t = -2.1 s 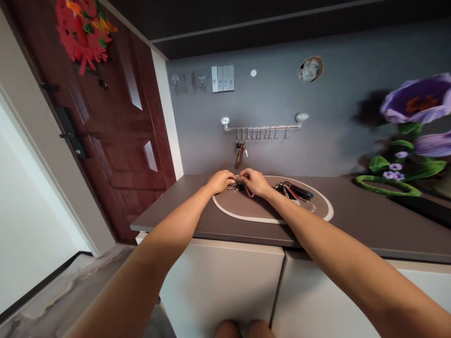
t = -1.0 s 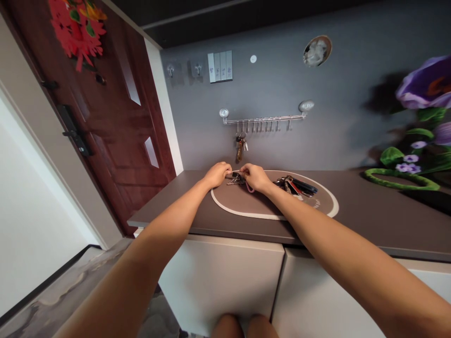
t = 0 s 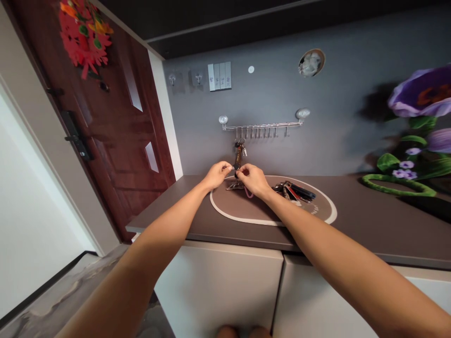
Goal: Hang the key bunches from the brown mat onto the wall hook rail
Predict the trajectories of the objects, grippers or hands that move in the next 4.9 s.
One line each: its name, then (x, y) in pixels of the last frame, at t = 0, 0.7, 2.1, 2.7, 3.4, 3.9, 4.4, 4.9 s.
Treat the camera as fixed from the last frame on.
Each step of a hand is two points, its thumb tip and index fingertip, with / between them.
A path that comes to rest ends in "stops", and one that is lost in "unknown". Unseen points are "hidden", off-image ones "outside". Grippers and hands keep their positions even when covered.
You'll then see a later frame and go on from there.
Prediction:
key bunch with black-headed key: (237, 175) (240, 174) (248, 150) stops
left hand: (232, 167)/(232, 170) (229, 166)/(229, 169) (235, 178)/(237, 181) (235, 177)/(236, 181) (231, 177)/(234, 181) (232, 178)/(234, 180) (235, 184)/(231, 186) (233, 186)/(229, 188)
right hand: (239, 173)/(239, 175) (243, 167)/(242, 169) (250, 145)/(251, 148) (251, 135)/(250, 137) (252, 143)/(249, 143) (248, 162)/(247, 159) (242, 178)/(240, 177) (240, 180)/(238, 180)

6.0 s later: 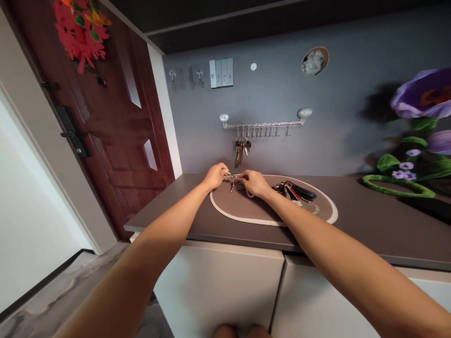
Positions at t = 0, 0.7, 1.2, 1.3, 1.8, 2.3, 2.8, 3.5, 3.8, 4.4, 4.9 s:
silver key bunch: (233, 180) (237, 172) (238, 172) (239, 172) (241, 172) (251, 165) (254, 145) (253, 146) stops
left hand: (226, 170)/(228, 173) (227, 163)/(227, 165) (228, 164)/(228, 166) (230, 166)/(230, 167) (239, 173)/(236, 175) (239, 179)/(239, 182) (238, 180)/(241, 184) stops
right hand: (241, 179)/(239, 179) (240, 173)/(239, 174) (244, 167)/(243, 169) (244, 166)/(244, 168) (246, 164)/(246, 166) (254, 158)/(255, 160) (258, 140)/(258, 139) (256, 143)/(256, 139) (256, 145)/(256, 142) (255, 149)/(254, 146) (252, 153)/(251, 148)

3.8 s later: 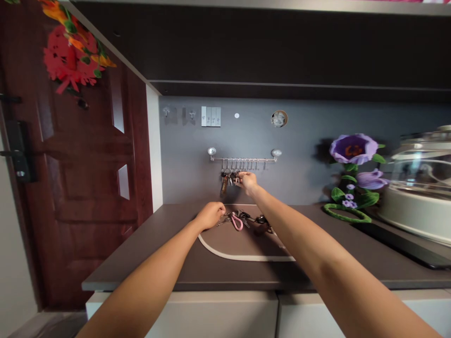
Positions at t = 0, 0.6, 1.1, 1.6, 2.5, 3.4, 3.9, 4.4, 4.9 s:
key bunch with pink loop: (236, 222) (236, 222) (236, 222) (236, 222) (236, 222) (234, 210) (234, 209) stops
left hand: (223, 211)/(225, 215) (222, 211)/(224, 215) (222, 213)/(223, 214) (229, 221)/(226, 220) (223, 218)/(221, 224) (220, 200)/(222, 203) (223, 196)/(224, 198) (227, 200)/(228, 202) (221, 196)/(224, 196)
right hand: (239, 176)/(239, 174) (239, 180)/(238, 178) (236, 184)/(235, 179) (234, 198)/(234, 194) (238, 202)/(237, 199) (235, 202)/(234, 200) (230, 203)/(228, 199) (230, 203)/(231, 202) (235, 196)/(235, 196)

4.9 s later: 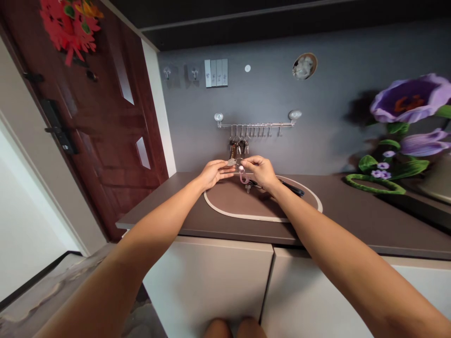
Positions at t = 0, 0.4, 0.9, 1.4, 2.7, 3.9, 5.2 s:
key bunch with pink loop: (242, 173) (242, 175) (247, 171) (260, 153) (251, 152) stops
left hand: (228, 163)/(230, 163) (238, 171)/(238, 175) (241, 171)/(241, 173) (247, 158)/(249, 161) (245, 171)/(244, 176) (248, 181)/(251, 180) (246, 174)/(245, 175)
right hand: (242, 162)/(243, 163) (245, 160)/(245, 163) (252, 155)/(252, 159) (263, 135)/(266, 141) (255, 138)/(255, 141) (262, 160)/(258, 160) (253, 178)/(249, 175)

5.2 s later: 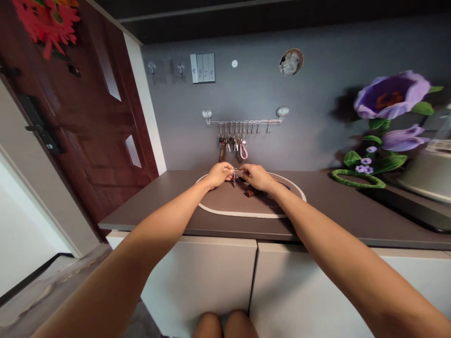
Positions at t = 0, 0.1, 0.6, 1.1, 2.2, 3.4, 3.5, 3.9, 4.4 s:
small key bunch on ring: (235, 177) (236, 176) (237, 174) (239, 170) (246, 137) (246, 141) stops
right hand: (242, 175)/(237, 172) (240, 173)/(237, 170) (240, 169)/(239, 170) (243, 164)/(244, 166) (249, 135)/(249, 132) (248, 140)/(248, 137) (248, 141)/(248, 138) (251, 144)/(251, 141) (243, 162)/(243, 162)

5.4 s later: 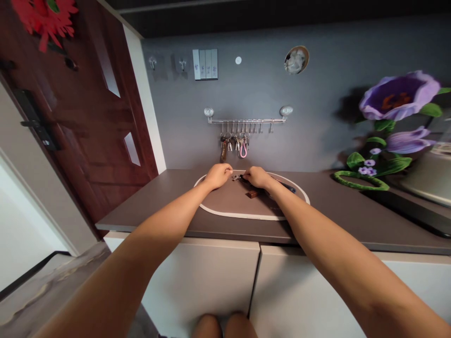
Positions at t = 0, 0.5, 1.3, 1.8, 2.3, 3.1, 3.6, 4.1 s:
key bunch with black fob: (240, 177) (238, 172) (238, 162) (236, 160) (234, 160) (234, 169) (237, 169) (252, 152)
left hand: (231, 171)/(232, 172) (231, 168)/(234, 169) (236, 163)/(236, 163) (229, 157)/(231, 160) (228, 151)/(228, 153) (233, 155)/(232, 155) (237, 157)/(236, 155) (239, 163)/(238, 163)
right hand: (244, 177)/(246, 182) (243, 166)/(243, 172) (244, 149)/(242, 154) (244, 149)/(242, 155) (243, 157)/(242, 161) (237, 159)/(236, 161) (241, 158)/(240, 161) (255, 143)/(255, 146)

